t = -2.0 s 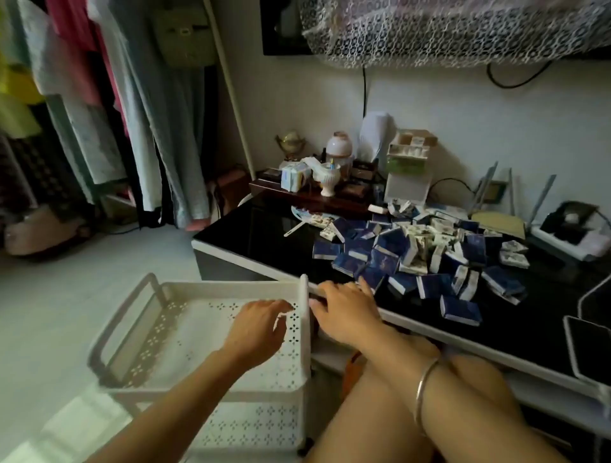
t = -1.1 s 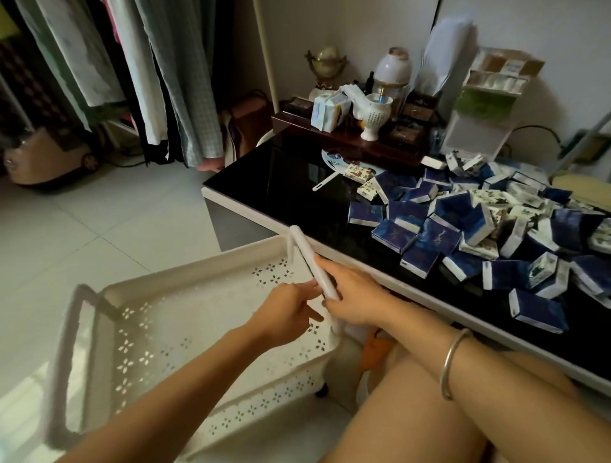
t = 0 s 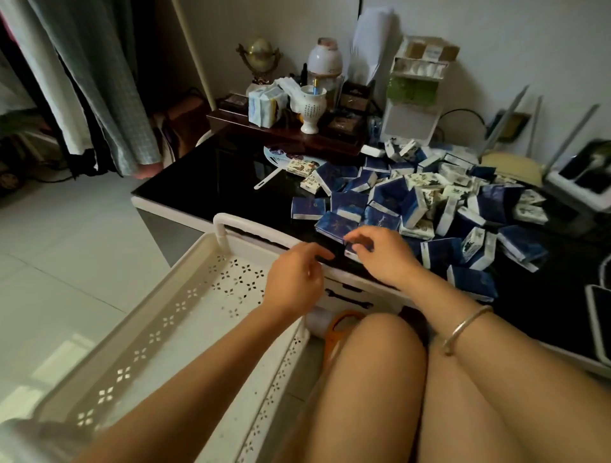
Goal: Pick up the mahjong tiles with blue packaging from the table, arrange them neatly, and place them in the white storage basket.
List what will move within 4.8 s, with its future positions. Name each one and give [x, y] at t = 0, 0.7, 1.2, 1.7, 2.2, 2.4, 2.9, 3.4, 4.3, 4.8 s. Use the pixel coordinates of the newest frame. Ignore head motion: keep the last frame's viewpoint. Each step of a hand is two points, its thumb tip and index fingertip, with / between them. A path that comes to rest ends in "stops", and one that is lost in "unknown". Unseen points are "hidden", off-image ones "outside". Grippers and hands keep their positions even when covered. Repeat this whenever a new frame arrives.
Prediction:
blue pack: [336, 227] [341, 231] [338, 222] [275, 233] [267, 280] [286, 278] [295, 285] [296, 283] hidden hidden
blue pack: [355, 252] [360, 251] [366, 247] [323, 237] [299, 285] [303, 292] [306, 291] [306, 286] [305, 291] [305, 293]
left hand: [311, 263]/[332, 254] [337, 236]/[336, 213] [344, 230]/[336, 209] [270, 232]/[270, 230] [263, 275]/[257, 266] [289, 278]/[284, 273] [290, 278]/[294, 274] [291, 276]/[294, 278] [345, 225]/[353, 223] [358, 206]/[342, 189]
right hand: [356, 244]/[344, 238] [356, 247]/[370, 221] [355, 249]/[374, 231] [326, 231]/[323, 232] [309, 275]/[289, 273] [312, 277]/[294, 275] [292, 297]/[317, 263] [293, 289]/[317, 262] [363, 239]/[368, 224] [392, 230]/[397, 205]

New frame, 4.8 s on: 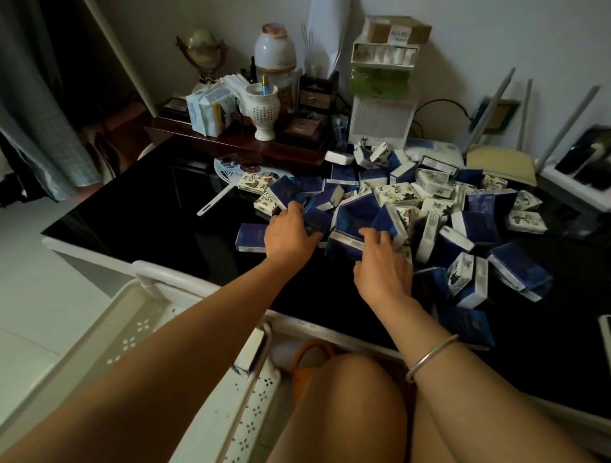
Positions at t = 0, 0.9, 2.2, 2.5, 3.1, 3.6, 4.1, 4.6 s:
blue pack: [316, 221] [221, 253] [175, 342] [160, 349] [134, 312] [200, 320] [212, 337] [212, 339]
blue pack: [347, 246] [284, 273] [228, 321] [211, 332] [176, 324] [217, 325] [222, 342] [221, 344]
left hand: [318, 231]/[299, 210] [231, 257]/[212, 231] [169, 347]/[185, 331] [180, 342]/[199, 339] [161, 318]/[131, 322] [225, 326]/[196, 315] [214, 317]/[213, 342] [211, 330]/[216, 327]
right hand: [360, 260]/[365, 229] [302, 268]/[296, 253] [232, 304]/[241, 299] [208, 317]/[208, 304] [179, 318]/[182, 295] [241, 290]/[231, 289] [203, 350]/[218, 305] [208, 347]/[212, 304]

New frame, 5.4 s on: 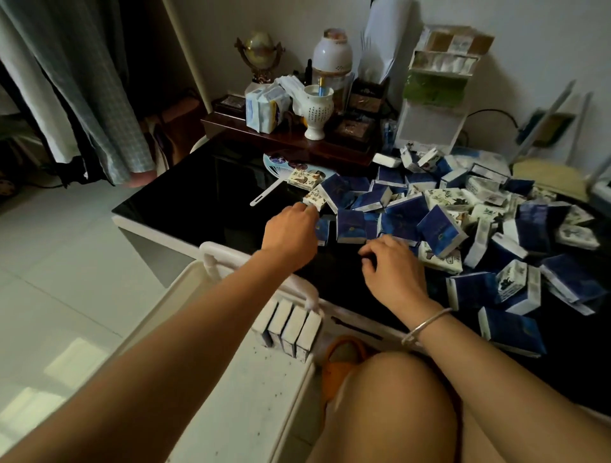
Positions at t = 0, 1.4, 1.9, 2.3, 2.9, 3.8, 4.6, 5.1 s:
blue pack: [319, 230] [240, 256] [232, 303] [250, 321] [255, 314] stops
blue pack: [351, 226] [326, 239] [261, 252] [230, 298] [239, 316] [256, 301] [248, 304] [249, 299]
left hand: [310, 227]/[313, 212] [244, 248]/[258, 239] [246, 302]/[247, 288] [241, 333]/[254, 310] [250, 336]/[242, 308] [266, 325]/[248, 297] [260, 327]/[233, 307] [368, 247]/[364, 240]
right hand: [365, 257]/[361, 250] [339, 227]/[340, 223] [277, 249]/[268, 231] [243, 283]/[221, 278] [248, 304]/[226, 305] [282, 336]/[279, 247] [256, 331]/[285, 248] [404, 258]/[412, 228]

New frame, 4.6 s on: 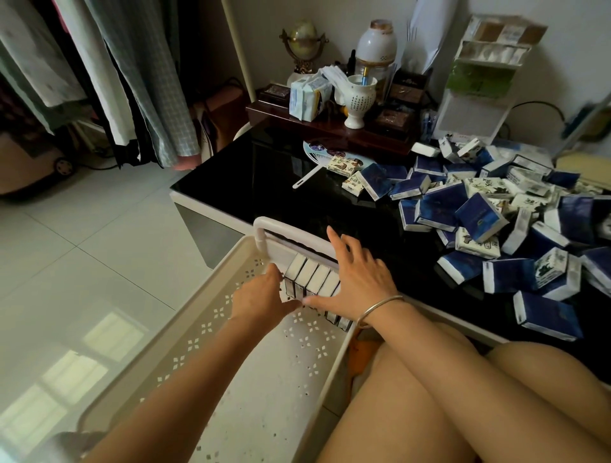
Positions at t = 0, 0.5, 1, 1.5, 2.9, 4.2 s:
blue pack: [481, 218] [481, 218] [472, 216] [457, 197] [298, 219] [274, 266]
blue pack: [442, 206] [442, 206] [442, 197] [418, 212] [289, 272] [286, 272]
left hand: [303, 296]/[279, 277] [411, 226]/[407, 220] [430, 231]/[429, 209] [429, 225]/[407, 200] [274, 278]/[276, 255] [283, 283]/[276, 267]
right hand: [304, 295]/[332, 224] [443, 240]/[453, 212] [469, 233]/[495, 210] [467, 203]/[470, 201] [297, 222]/[324, 203] [292, 262]/[296, 255]

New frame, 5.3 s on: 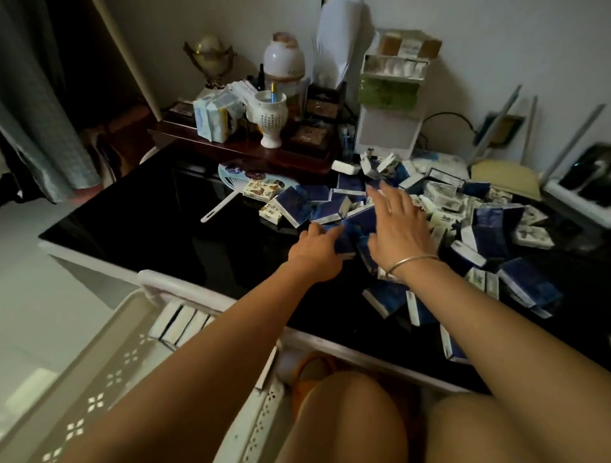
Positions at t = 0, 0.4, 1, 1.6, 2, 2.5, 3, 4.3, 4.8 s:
blue pack: [338, 240] [329, 250] [293, 256] [147, 307] [115, 317] [148, 324] [157, 337] [143, 336] [143, 336]
blue pack: [363, 219] [367, 222] [335, 237] [214, 289] [183, 293] [155, 285] [122, 323] [123, 333] [128, 331]
left hand: [341, 256]/[337, 226] [347, 265]/[324, 249] [288, 262]/[272, 229] [162, 300]/[173, 286] [133, 318]/[124, 300] [149, 321]/[162, 305] [154, 331]/[147, 331] [103, 345]/[119, 313] [272, 231]/[283, 224]
right hand: [374, 233]/[374, 184] [375, 231]/[370, 226] [332, 239]/[336, 234] [207, 280]/[202, 237] [160, 277]/[184, 262] [147, 286]/[166, 262] [102, 312]/[121, 285] [180, 307]/[153, 298] [331, 256]/[324, 231]

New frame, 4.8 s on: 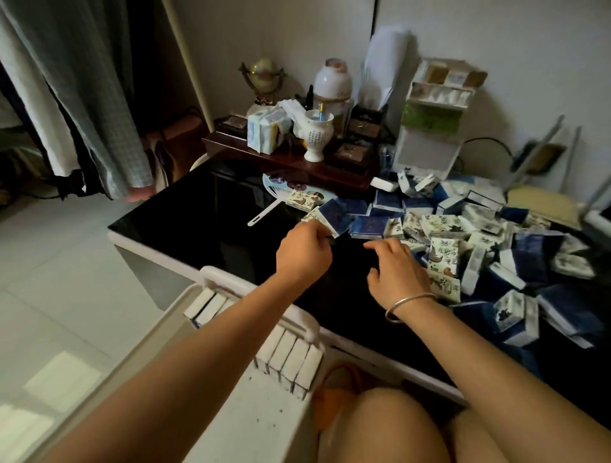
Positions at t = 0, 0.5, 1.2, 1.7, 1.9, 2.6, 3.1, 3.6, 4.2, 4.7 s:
blue pack: [333, 217] [334, 214] [275, 219] [148, 288] [161, 294] [198, 307] [203, 314] [195, 310] stops
blue pack: [368, 227] [366, 228] [342, 249] [235, 285] [216, 278] [174, 265] [186, 305] [185, 308] [187, 301] [187, 301]
left hand: [320, 239]/[329, 233] [337, 216]/[321, 198] [277, 216]/[262, 211] [149, 292]/[120, 284] [162, 301]/[150, 284] [200, 305]/[205, 304] [199, 310]/[191, 325] [185, 351]/[192, 309] [225, 310]/[244, 294] [420, 334]/[438, 301]
right hand: [373, 266]/[366, 243] [366, 230]/[374, 214] [334, 250]/[335, 218] [238, 275]/[246, 262] [223, 271]/[232, 258] [195, 260]/[178, 246] [197, 282]/[181, 285] [221, 284]/[180, 259] [272, 276]/[246, 257] [509, 328]/[491, 297]

